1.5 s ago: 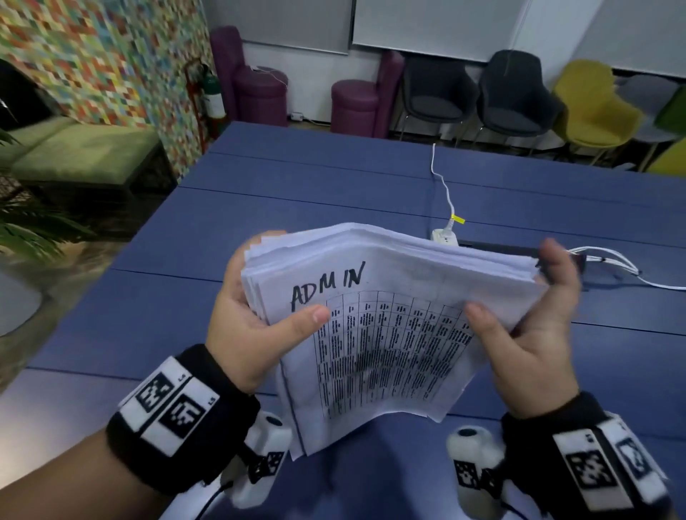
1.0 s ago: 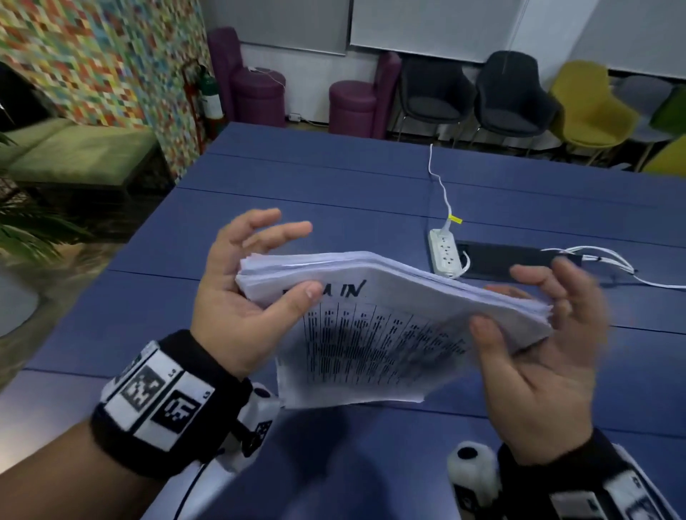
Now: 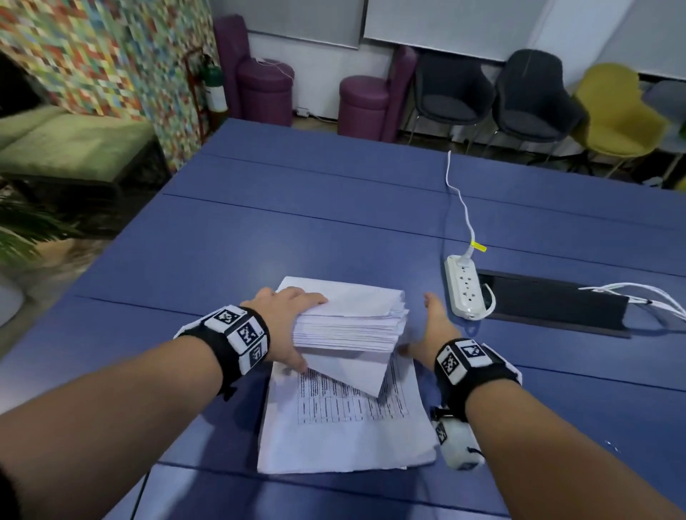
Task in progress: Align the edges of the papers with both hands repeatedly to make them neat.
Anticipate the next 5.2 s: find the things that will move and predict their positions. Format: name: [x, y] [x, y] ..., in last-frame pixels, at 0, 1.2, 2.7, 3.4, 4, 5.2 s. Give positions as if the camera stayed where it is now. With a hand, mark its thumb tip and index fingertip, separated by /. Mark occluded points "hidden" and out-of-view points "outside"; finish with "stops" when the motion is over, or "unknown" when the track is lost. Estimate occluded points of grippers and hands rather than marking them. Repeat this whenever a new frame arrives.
stack of printed papers marked ADMIN: [345, 370] [455, 385] [429, 459] [427, 459] [431, 469] [497, 425]
left hand: [309, 375]/[326, 304] [362, 410]/[366, 375] [318, 394]/[300, 369] [332, 373]/[309, 323] [337, 389]/[257, 302] outside
right hand: [392, 349]/[423, 293] [503, 392]/[540, 396] [569, 410]/outside [565, 399]/[657, 356] [565, 392]/[637, 378] outside

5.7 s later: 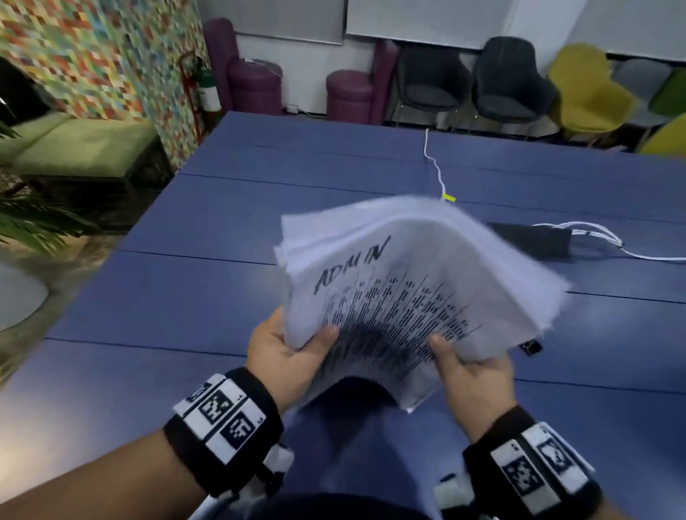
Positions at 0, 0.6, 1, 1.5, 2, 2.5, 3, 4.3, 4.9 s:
stack of printed papers marked ADMIN: [402, 298] [385, 309] [382, 308] [378, 309] [388, 311] [398, 339] [385, 274] [369, 327] [363, 328]
left hand: [335, 328]/[327, 312] [327, 305]/[298, 260] [330, 275]/[315, 219] [324, 266]/[310, 246] [364, 259]/[353, 243] [316, 334]/[312, 313] [248, 248]/[249, 231] [257, 273]/[263, 275] [257, 276]/[257, 280]
right hand: [432, 335]/[434, 327] [468, 289]/[558, 233] [479, 284]/[495, 240] [484, 275]/[488, 238] [454, 262]/[489, 189] [484, 297]/[494, 282] [516, 291]/[532, 281] [450, 359]/[454, 338] [498, 310]/[477, 326]

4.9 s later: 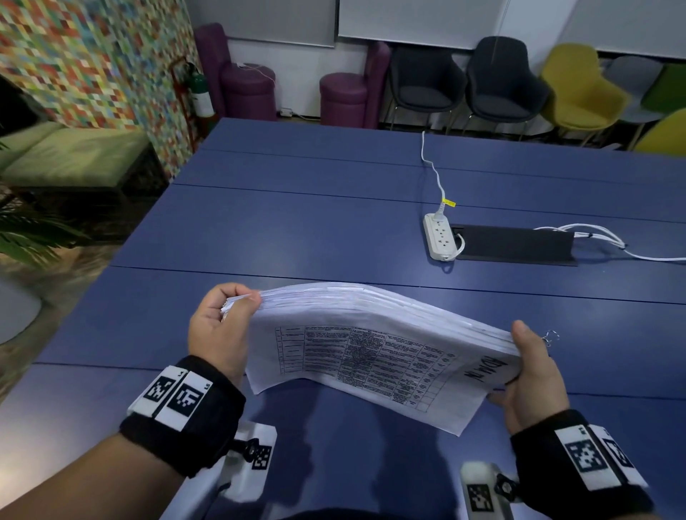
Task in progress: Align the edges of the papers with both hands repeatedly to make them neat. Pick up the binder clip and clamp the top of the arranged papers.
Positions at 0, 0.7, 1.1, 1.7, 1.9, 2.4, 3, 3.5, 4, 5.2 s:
stack of printed papers marked ADMIN: [370, 348] [371, 345] [375, 353] [423, 324] [422, 317] [413, 335] [406, 329] [400, 324] [413, 349] [403, 390]
black binder clip: [550, 339] [550, 339] [550, 339] hidden hidden hidden hidden hidden hidden [507, 327]
left hand: [257, 296]/[257, 301] [260, 259]/[253, 281] [382, 319]/[400, 244] [368, 264]/[372, 249] [348, 275]/[348, 267] [358, 317]/[329, 223] [357, 296]/[345, 273] [349, 298]/[344, 280] [366, 274]/[370, 264] [373, 328]/[365, 326]
right hand: [510, 328]/[487, 342] [453, 361]/[463, 343] [429, 340]/[435, 327] [574, 287]/[571, 263] [556, 276]/[568, 266] [521, 277]/[563, 232] [517, 278]/[529, 245] [521, 287]/[549, 239] [485, 238]/[493, 239] [505, 320]/[512, 322]

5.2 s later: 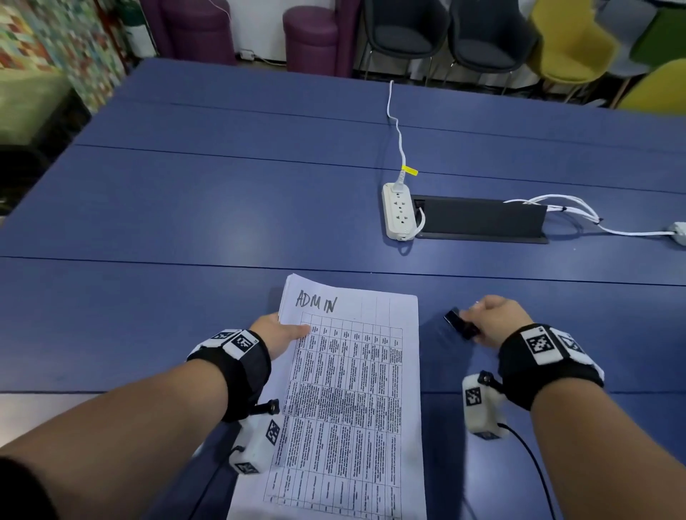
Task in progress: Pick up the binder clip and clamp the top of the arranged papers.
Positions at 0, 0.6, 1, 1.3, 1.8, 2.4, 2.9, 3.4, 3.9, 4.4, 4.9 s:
stack of printed papers marked ADMIN: [343, 397] [318, 398] [287, 403] [283, 401] [276, 407] [269, 411] [265, 414] [266, 423] [266, 421] [280, 403] [276, 371]
black binder clip: [462, 324] [356, 259] [347, 263] [340, 257] [339, 275] [323, 292] [301, 291] [300, 297] [302, 301] [294, 273] [274, 270]
left hand: [310, 327]/[304, 322] [283, 319]/[285, 309] [257, 319]/[260, 306] [249, 318]/[253, 306] [260, 322]/[259, 329] [238, 320]/[234, 300] [278, 288]/[277, 283] [271, 298]/[280, 288] [278, 306]/[287, 288] [256, 274]/[270, 267] [205, 307]/[185, 289]
right hand: [460, 314]/[468, 318] [350, 244]/[371, 251] [343, 270]/[349, 241] [346, 275]/[341, 245] [336, 287]/[339, 259] [311, 298]/[307, 261] [291, 281]/[288, 275] [277, 335]/[282, 286] [281, 324]/[288, 302] [345, 422]/[351, 376] [345, 434]/[337, 410]

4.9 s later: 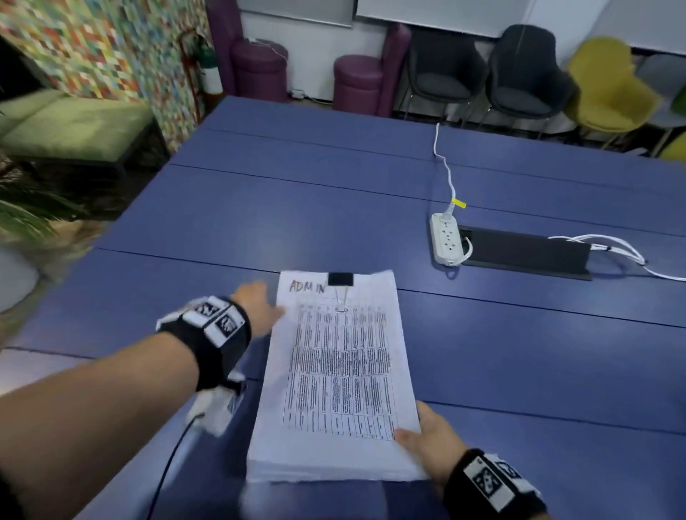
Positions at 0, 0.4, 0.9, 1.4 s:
stack of printed papers marked ADMIN: [338, 370] [322, 377] [324, 400] [325, 400]
black binder clip: [341, 280] [332, 284] [333, 302] [335, 301]
left hand: [284, 305]/[265, 289] [254, 402]/[252, 409] [240, 431]/[242, 431] [249, 426]/[245, 420]
right hand: [398, 435]/[392, 411] [365, 447]/[365, 432] [411, 485]/[399, 477] [404, 482]/[405, 484]

